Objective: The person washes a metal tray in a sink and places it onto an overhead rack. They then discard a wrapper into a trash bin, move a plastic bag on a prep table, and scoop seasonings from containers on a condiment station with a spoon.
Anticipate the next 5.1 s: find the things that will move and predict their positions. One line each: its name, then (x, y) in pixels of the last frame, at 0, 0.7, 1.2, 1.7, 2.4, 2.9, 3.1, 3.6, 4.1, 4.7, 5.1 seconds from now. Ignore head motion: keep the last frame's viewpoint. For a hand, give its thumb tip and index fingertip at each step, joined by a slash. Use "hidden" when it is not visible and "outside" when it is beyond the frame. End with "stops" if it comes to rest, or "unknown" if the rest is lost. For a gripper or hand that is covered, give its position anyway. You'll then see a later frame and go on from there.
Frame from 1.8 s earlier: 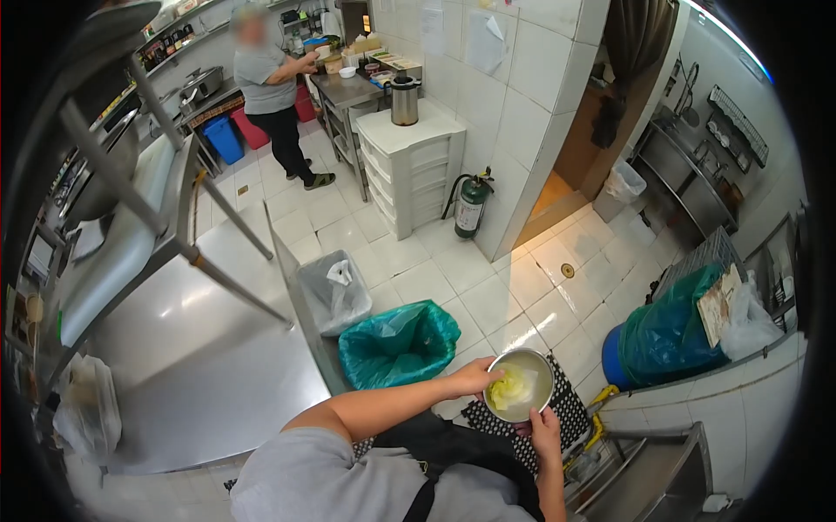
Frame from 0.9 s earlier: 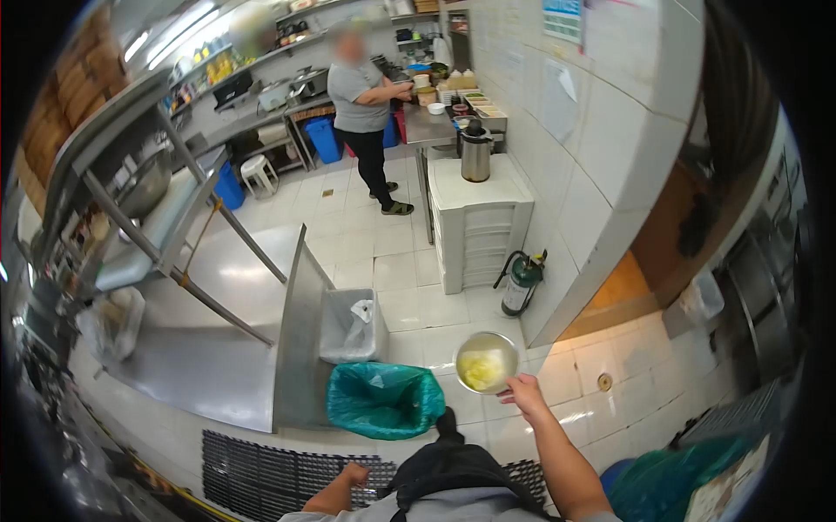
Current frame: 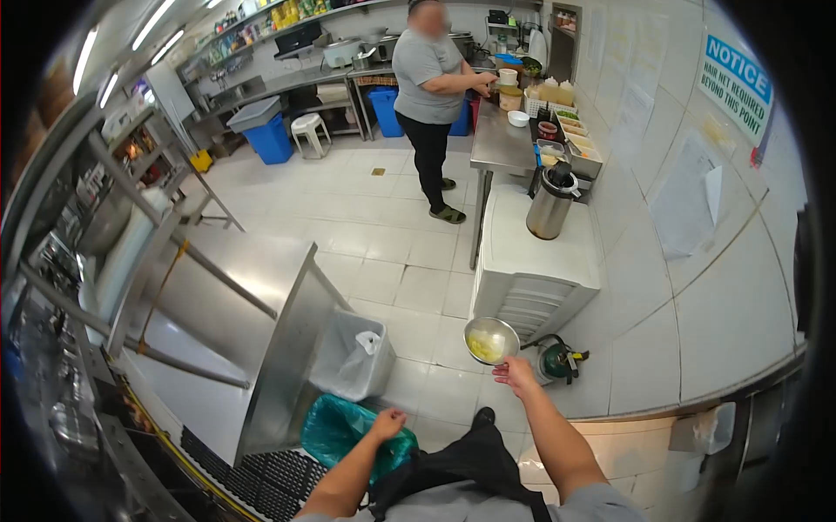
small stainless steel bowl: (491, 341) (473, 250) (407, 309) (396, 293) (404, 283) (427, 247) (424, 249) (411, 252) (402, 252) (396, 257) (404, 231)
clear wrapper with yellow residue: (486, 346) (463, 267) (419, 329) (409, 309) (418, 308) (425, 268) (423, 266) (414, 275) (399, 266) (333, 296) (329, 317)
left hand: (404, 416)/(400, 415) (388, 439)/(389, 442) (363, 359)/(364, 357) (382, 283)/(380, 274) (402, 279)/(398, 274) (422, 232)/(421, 229) (423, 232)/(419, 226) (411, 246)/(407, 239) (380, 229)/(379, 231) (309, 270)/(312, 270) (312, 286)/(314, 283)
right hand: (504, 357)/(499, 362) (489, 261)/(486, 269) (425, 310)/(426, 316) (410, 292)/(413, 299) (420, 278)/(427, 283) (444, 244)/(446, 252) (441, 241)/(443, 249) (425, 242)/(429, 249) (418, 240)/(423, 247) (414, 243)/(418, 249) (424, 226)/(424, 232)

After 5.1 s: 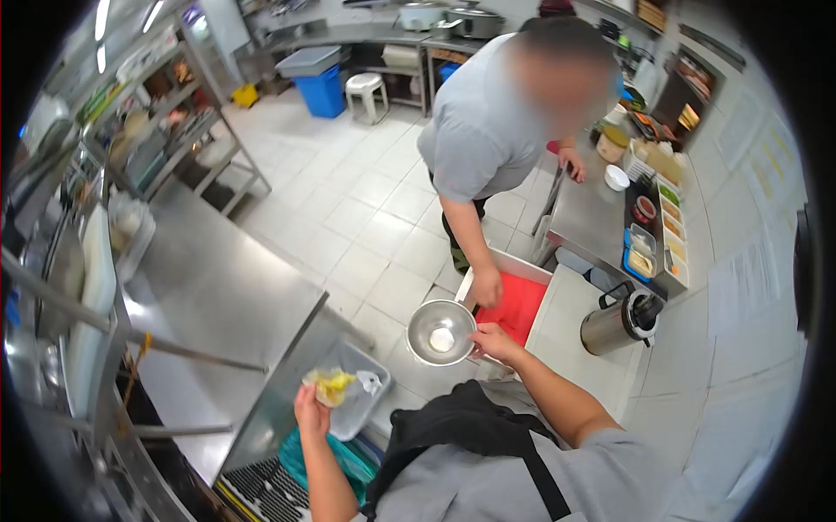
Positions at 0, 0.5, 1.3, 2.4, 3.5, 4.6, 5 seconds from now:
small stainless steel bowl: (441, 331) (478, 319) (452, 347) (385, 383) (417, 464) (376, 503) (374, 498)
clear wrapper with yellow residue: (330, 385) (333, 373) (347, 386) (356, 394) stops
left hand: (312, 383)/(316, 376) (325, 368)/(329, 363) (340, 378)/(340, 380) (346, 472)/(329, 481) outside outside outside
right hand: (469, 334)/(466, 340) (501, 329)/(496, 335) (478, 352)/(474, 356) (408, 381)/(408, 385) (433, 450)/(440, 451) (389, 498)/(388, 489) (371, 495)/(374, 485)

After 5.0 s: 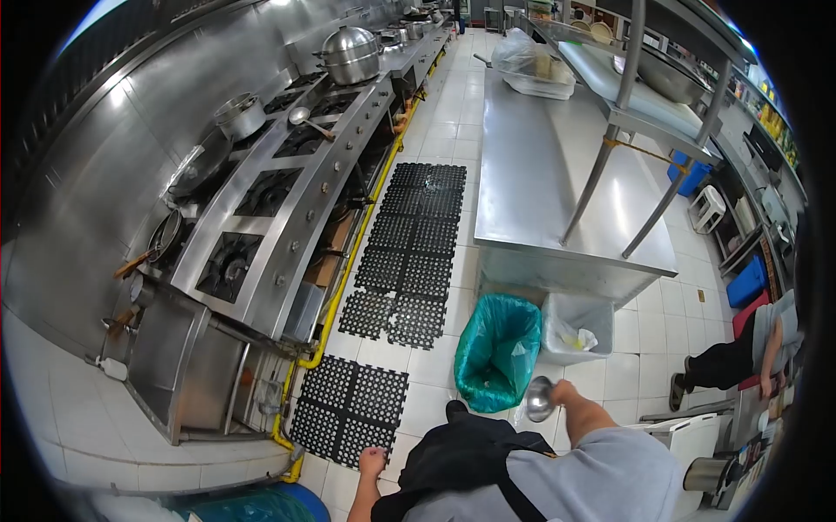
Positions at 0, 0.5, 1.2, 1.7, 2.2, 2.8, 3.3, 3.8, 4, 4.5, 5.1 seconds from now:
small stainless steel bowl: (539, 399) (361, 373) (292, 341) (156, 345) (137, 320) (167, 283) (253, 312) (403, 275) (484, 246) (546, 216) (546, 216)
left hand: (383, 449)/(381, 451) (343, 431)/(343, 437) (255, 340)/(262, 342) (155, 357)/(162, 360) (134, 330)/(142, 331) (150, 273)/(156, 273) (215, 285)/(222, 289) (290, 293)/(295, 297) (279, 319)/(277, 324) (306, 301)/(305, 305) (345, 217)/(343, 222)
right hand: (548, 395)/(554, 392) (370, 365)/(377, 366) (294, 320)/(299, 328) (384, 305)/(389, 309) (329, 330)/(336, 335) (282, 323)/(288, 331) (230, 307)/(233, 313) (384, 276)/(384, 281) (461, 248)/(460, 249) (378, 227)/(375, 232) (524, 203)/(524, 223)

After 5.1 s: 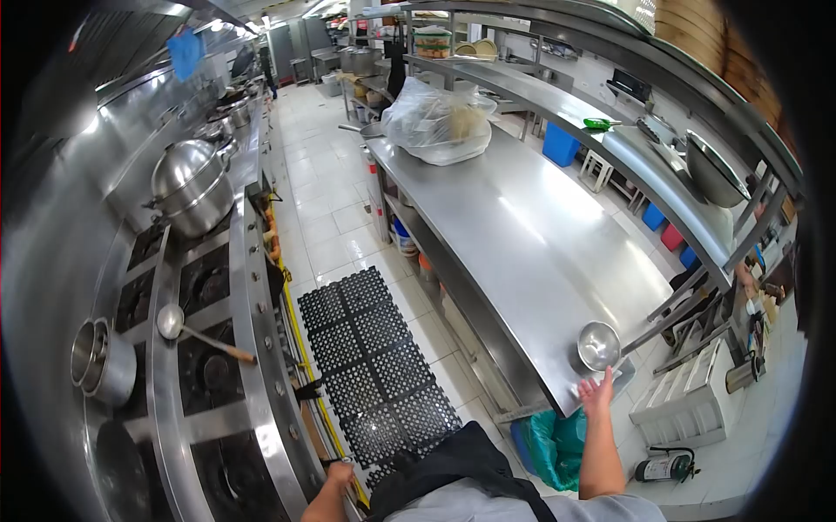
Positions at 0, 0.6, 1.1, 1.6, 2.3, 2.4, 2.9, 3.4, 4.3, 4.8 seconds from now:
small stainless steel bowl: (598, 346) (518, 130) (519, 67) stops
large translucent plastic bag: (438, 120) (438, 120) (438, 120) (438, 120) (427, 128) (428, 129) (424, 121) (413, 103) (417, 120) (425, 103)
left hand: (354, 462)/(354, 467) (342, 352)/(342, 356) (305, 315)/(307, 319) (323, 187)/(323, 191) (394, 135)/(399, 136) (397, 137)/(403, 141) (376, 127)/(385, 131) (370, 76)/(373, 74) (403, 84)/(408, 85) (405, 67)/(406, 64)
right hand: (606, 369)/(598, 377) (529, 143)/(526, 142) (525, 66)/(531, 71) (450, 96)/(450, 101) (444, 153)/(441, 154) (443, 149)/(441, 150) (447, 155)/(447, 155) (445, 146)/(447, 150) (496, 85)/(504, 92) (500, 99)/(502, 98)

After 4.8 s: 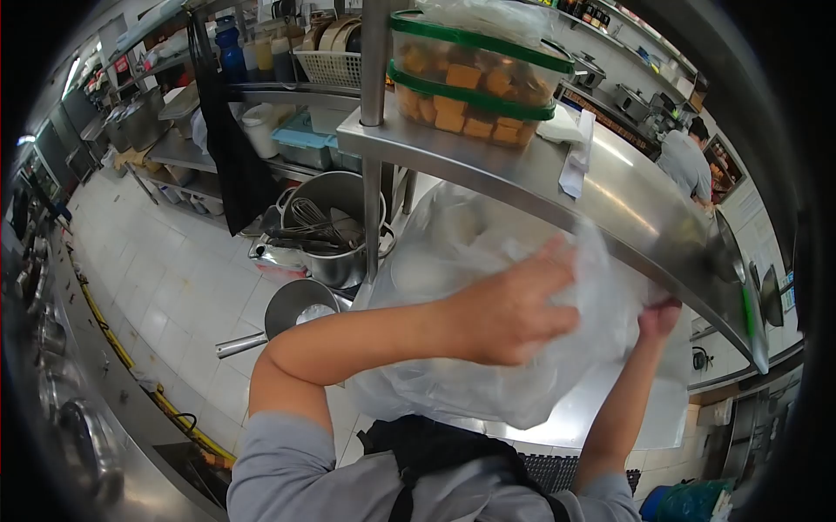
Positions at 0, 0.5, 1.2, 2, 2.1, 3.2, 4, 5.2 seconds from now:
large translucent plastic bag: (503, 307) (589, 369) (608, 390) (610, 438) (610, 455) (606, 442) stops
left hand: (548, 315)/(565, 310) (695, 433)/(708, 430) (468, 425)/(476, 405) (573, 475)/(587, 450) (564, 483)/(574, 475) (380, 324)/(379, 314) (398, 316)/(398, 312) (357, 389)/(343, 387)
right hand: (675, 288)/(668, 272) (658, 415)/(656, 393) (680, 456)/(682, 443) (597, 492)/(604, 480) (628, 498)/(635, 488) (599, 466)/(607, 459) (596, 467)/(603, 462) (592, 465)/(599, 458)

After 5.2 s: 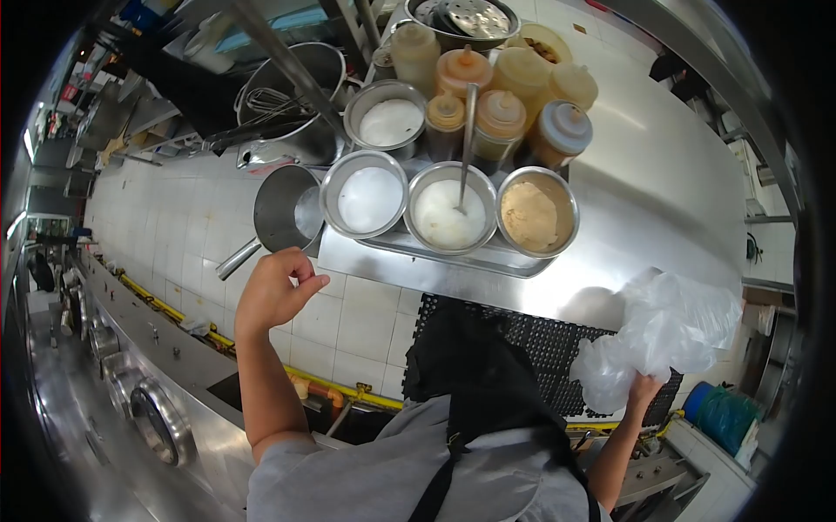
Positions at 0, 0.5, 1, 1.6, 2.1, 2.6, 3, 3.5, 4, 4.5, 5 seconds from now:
large translucent plastic bag: (658, 337) (650, 343) (655, 332) (660, 313) (662, 309) (661, 306) (663, 308) (659, 305) (656, 312) stops
left hand: (322, 281)/(304, 282) (341, 315)/(329, 304) (332, 284)/(321, 278) (348, 228)/(327, 214) (354, 237)/(318, 222) (353, 238)/(318, 224) (352, 233)/(322, 221) (346, 225)/(330, 221) (333, 227)/(327, 224) stops
right hand: (642, 362)/(651, 353) (644, 366)/(651, 359) (642, 355)/(653, 347) (627, 311)/(650, 302) (629, 306)/(652, 301) stops

